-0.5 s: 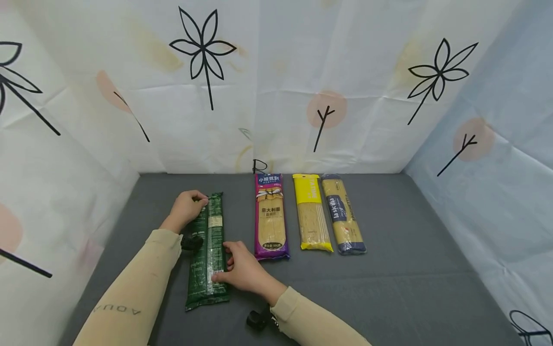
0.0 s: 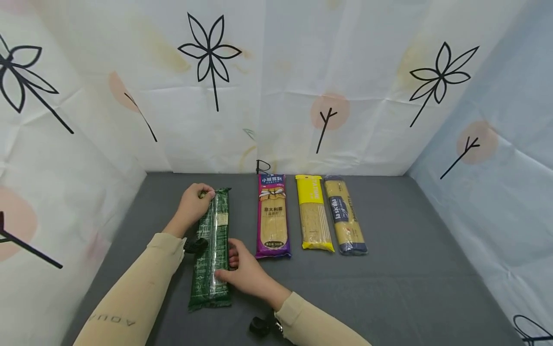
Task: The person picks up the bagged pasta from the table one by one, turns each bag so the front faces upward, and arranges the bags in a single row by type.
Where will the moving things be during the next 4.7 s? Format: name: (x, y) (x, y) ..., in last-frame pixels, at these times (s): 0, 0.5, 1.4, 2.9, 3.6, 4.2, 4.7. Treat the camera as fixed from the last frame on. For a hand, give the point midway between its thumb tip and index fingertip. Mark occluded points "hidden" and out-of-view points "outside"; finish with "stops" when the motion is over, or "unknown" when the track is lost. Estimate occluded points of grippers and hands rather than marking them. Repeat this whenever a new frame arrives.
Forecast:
green Olivoila spaghetti bag: (212, 248) (220, 239) (233, 209) (229, 200) (226, 204) (230, 211) (228, 216)
left hand: (212, 194) (214, 185) (210, 174) (206, 182) (205, 180) (211, 176) (212, 179)
right hand: (219, 255) (226, 246) (243, 223) (241, 229) (239, 234) (247, 229) (242, 235)

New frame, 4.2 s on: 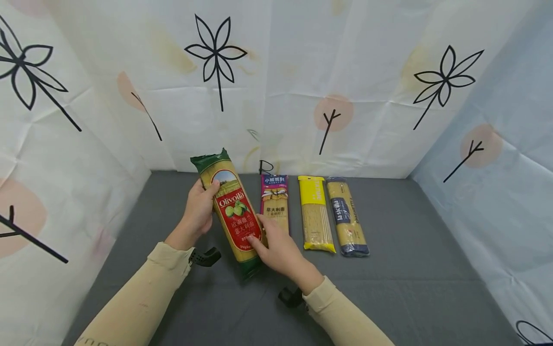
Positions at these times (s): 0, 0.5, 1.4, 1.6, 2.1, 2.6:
left hand: (215, 175) (216, 178) (232, 210) (230, 215) (225, 215) (225, 222)
right hand: (249, 228) (244, 234) (244, 226) (241, 228) (236, 230) (236, 230)

